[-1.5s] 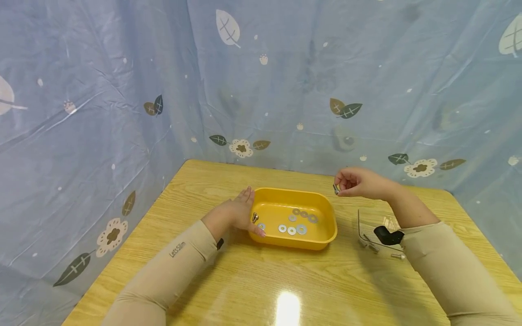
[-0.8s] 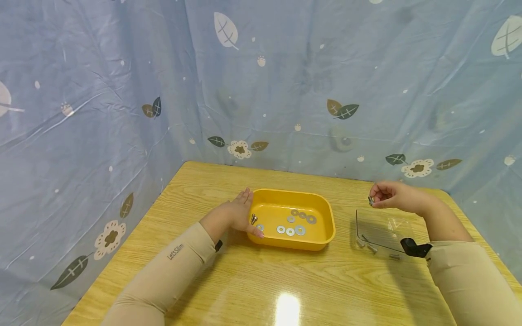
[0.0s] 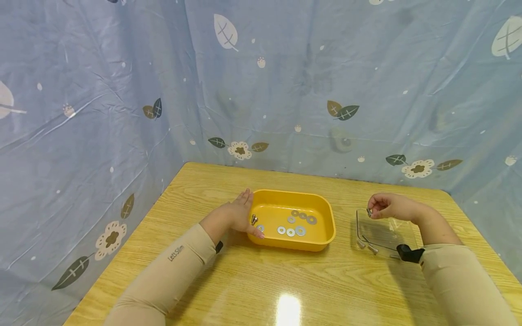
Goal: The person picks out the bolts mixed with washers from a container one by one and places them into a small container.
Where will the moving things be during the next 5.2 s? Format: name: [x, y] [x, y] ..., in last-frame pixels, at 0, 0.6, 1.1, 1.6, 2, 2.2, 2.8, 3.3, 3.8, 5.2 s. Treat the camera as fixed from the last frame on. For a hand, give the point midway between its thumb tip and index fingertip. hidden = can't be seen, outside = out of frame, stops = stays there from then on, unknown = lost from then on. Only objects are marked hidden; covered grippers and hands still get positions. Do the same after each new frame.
silver hex bolt: [369, 212] [365, 227] stops
right hand: [374, 215] [372, 212] [368, 203] [349, 193] [321, 192] [309, 194] [270, 204] [263, 211] [261, 217] [258, 226]

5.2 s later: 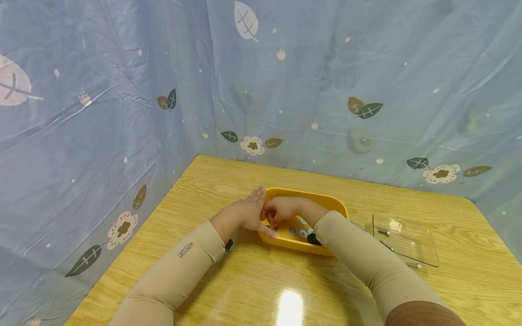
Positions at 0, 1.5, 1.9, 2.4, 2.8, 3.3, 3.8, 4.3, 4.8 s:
silver hex bolt: hidden hidden hidden [277, 215] [277, 214] [276, 217] [277, 217] [279, 216] [297, 195]
right hand: [269, 224] [270, 234] [275, 230] [282, 218] [280, 216] [276, 221] [279, 221] [282, 214] [299, 200]

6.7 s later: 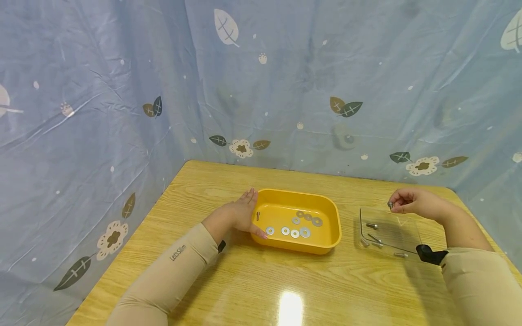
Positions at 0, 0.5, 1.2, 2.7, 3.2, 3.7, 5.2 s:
silver hex bolt: [390, 206] [394, 209] [393, 212] hidden hidden [379, 237] [379, 237]
right hand: [394, 209] [398, 213] [398, 215] [311, 196] [280, 208] [273, 233] [261, 219]

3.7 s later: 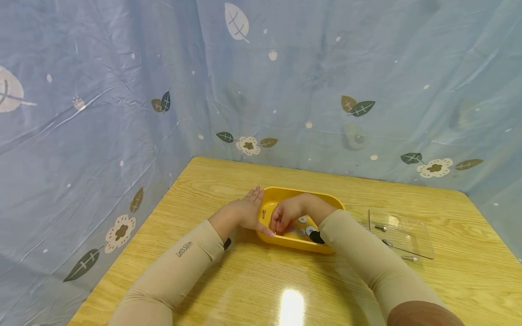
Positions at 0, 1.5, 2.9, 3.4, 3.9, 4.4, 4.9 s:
small thin silver bolt: [263, 214] [265, 215] [268, 212] [274, 202] [303, 186] [355, 178] [396, 195]
right hand: [277, 233] [265, 219] [270, 214] [277, 206] [305, 189] [358, 183] [400, 199]

